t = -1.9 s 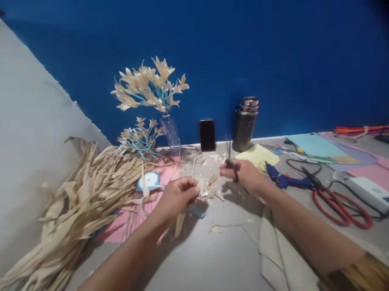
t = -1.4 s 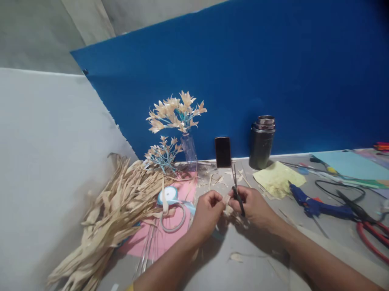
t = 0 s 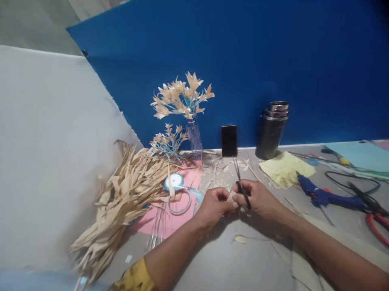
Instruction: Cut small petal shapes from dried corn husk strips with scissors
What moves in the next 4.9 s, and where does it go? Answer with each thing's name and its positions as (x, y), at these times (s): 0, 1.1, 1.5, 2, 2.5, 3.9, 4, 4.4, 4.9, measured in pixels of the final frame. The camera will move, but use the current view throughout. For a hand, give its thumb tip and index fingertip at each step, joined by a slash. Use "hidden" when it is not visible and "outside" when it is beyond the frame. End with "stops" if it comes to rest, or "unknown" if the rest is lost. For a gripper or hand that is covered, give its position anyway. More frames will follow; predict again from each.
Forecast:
black-handled scissors: (241, 184) (244, 180) (247, 181) (245, 178) (246, 179) (245, 179) (242, 181) (232, 198) (233, 197)
small corn husk strip: (232, 197) (235, 194) (236, 196) (233, 191) (232, 196) (231, 191) (226, 188) (216, 179) (216, 182)
left hand: (240, 202)/(230, 202) (237, 199)/(237, 200) (238, 198)/(235, 202) (228, 194)/(236, 196) (233, 190)/(230, 192) (234, 193)/(227, 196) (230, 189)/(224, 193) (219, 180)/(214, 183) (219, 184)/(215, 186)
right hand: (236, 195)/(235, 193) (237, 196)/(238, 192) (238, 197)/(238, 192) (232, 193)/(236, 190) (232, 195)/(235, 189) (231, 192)/(236, 189) (229, 193)/(235, 195) (225, 207)/(234, 218) (228, 208)/(242, 222)

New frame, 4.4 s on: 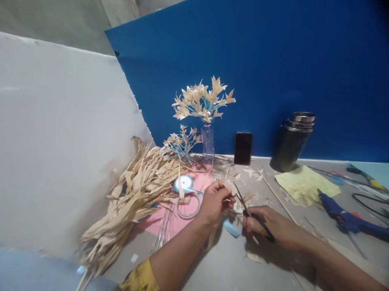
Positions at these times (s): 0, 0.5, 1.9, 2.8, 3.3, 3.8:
black-handled scissors: (248, 211) (248, 210) (258, 197) (264, 189) (250, 206) (247, 213)
small corn husk strip: (231, 188) (230, 191) (250, 208) (249, 204) (248, 204) (248, 210)
left hand: (235, 190)/(228, 192) (234, 194)/(229, 195) (245, 210)/(247, 218) (253, 205)/(245, 210) (248, 206)/(242, 213) (248, 209)/(243, 214)
right hand: (241, 220)/(248, 234) (243, 222)/(257, 239) (255, 209)/(255, 206) (254, 202)/(255, 197) (250, 232)/(249, 229) (258, 241)/(250, 239)

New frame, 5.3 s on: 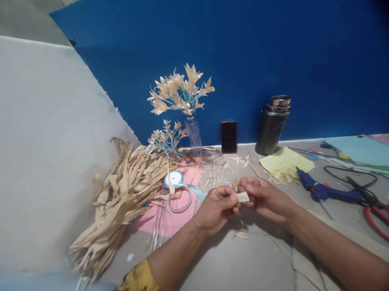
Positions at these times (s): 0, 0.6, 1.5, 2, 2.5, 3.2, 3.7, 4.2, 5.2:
small corn husk strip: (242, 197) (235, 190) (236, 193) (239, 199) (240, 197) (238, 194) (235, 192) (234, 195) (233, 189)
left hand: (240, 198)/(235, 200) (235, 192)/(232, 195) (236, 192)/(234, 198) (239, 198)/(236, 201) (238, 197)/(235, 201) (236, 193)/(233, 198) (236, 192)/(232, 197) (233, 196)/(229, 200) (234, 187)/(231, 195)
right hand: (246, 188)/(248, 192) (251, 182)/(249, 185) (238, 196)/(238, 191) (242, 193)/(243, 191) (244, 193)/(246, 193) (240, 186)/(238, 185) (235, 191)/(241, 198) (237, 189)/(243, 201) (233, 187)/(238, 192)

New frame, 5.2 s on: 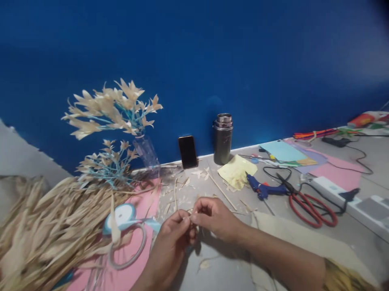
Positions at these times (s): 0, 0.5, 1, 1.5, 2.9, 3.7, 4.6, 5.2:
black-handled scissors: hidden hidden hidden hidden (206, 224) (197, 201) (192, 228) (194, 226)
small corn husk strip: (190, 217) (192, 218) (194, 221) (194, 223) (195, 214) (167, 204) (176, 207) (177, 206)
left hand: (192, 214)/(190, 224) (196, 216)/(193, 225) (195, 215)/(194, 223) (192, 215)/(189, 223) (197, 222)/(194, 223) (171, 209)/(167, 209) (180, 214)/(176, 214) (181, 213)/(178, 213)
right hand: (188, 217)/(196, 219) (189, 221)/(195, 214) (194, 225)/(194, 217) (194, 210)/(195, 208) (199, 204)/(200, 200) (196, 218)/(199, 215) (189, 240)/(204, 255) (190, 240)/(204, 249)

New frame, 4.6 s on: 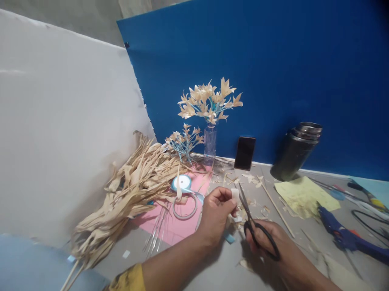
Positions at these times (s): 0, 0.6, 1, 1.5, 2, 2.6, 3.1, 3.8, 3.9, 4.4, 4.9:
black-handled scissors: (250, 220) (248, 220) (249, 222) (249, 222) (248, 223) (258, 219) (259, 230) (258, 230) (258, 229) (257, 228) (269, 208)
small corn husk strip: (235, 195) (236, 194) (236, 196) (236, 195) (236, 196) (240, 200) (238, 205) (237, 203) (238, 201) (236, 200) (248, 211)
left hand: (239, 202)/(233, 200) (240, 202)/(234, 201) (240, 201)/(234, 200) (241, 201)/(235, 200) (241, 202)/(234, 201) (239, 203)/(234, 202) (236, 206)/(230, 205) (237, 202)/(231, 203) (238, 200)/(230, 202) (238, 200)/(230, 201) (246, 206)/(238, 208)
right hand: (249, 227)/(254, 251) (244, 229)/(251, 247) (245, 230)/(253, 248) (243, 230)/(253, 251) (241, 231)/(253, 250) (260, 222)/(255, 247) (258, 244)/(262, 265) (257, 249)/(271, 264) (259, 249)/(272, 263) (256, 245)/(274, 262) (259, 218)/(253, 218)

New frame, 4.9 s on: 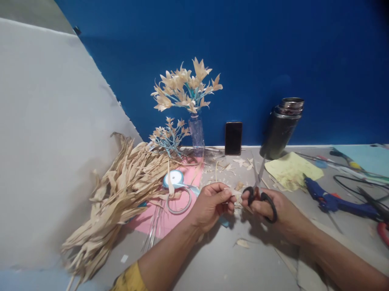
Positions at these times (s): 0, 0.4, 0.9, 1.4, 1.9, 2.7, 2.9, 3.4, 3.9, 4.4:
black-handled scissors: (257, 189) (264, 189) (247, 203) (243, 209) (245, 212) (252, 195) (259, 192) (270, 191) (243, 212) (244, 212)
small corn husk strip: (237, 196) (243, 200) (229, 193) (226, 191) (227, 193) (234, 199) (243, 210) (245, 203) (226, 192) (223, 190)
left hand: (234, 191)/(228, 195) (241, 198)/(237, 203) (231, 192)/(225, 196) (229, 193)/(226, 196) (230, 198)/(228, 200) (236, 201)/(232, 202) (244, 214)/(240, 214) (246, 203)/(239, 204) (225, 191)/(221, 192) (225, 191)/(221, 192)
right hand: (247, 201)/(244, 201) (248, 203)/(250, 199) (238, 211)/(246, 221) (238, 223)/(253, 234) (242, 230)/(257, 241) (242, 208)/(246, 211) (245, 210)/(246, 202) (248, 200)/(251, 198) (237, 229)/(249, 237) (243, 231)/(259, 239)

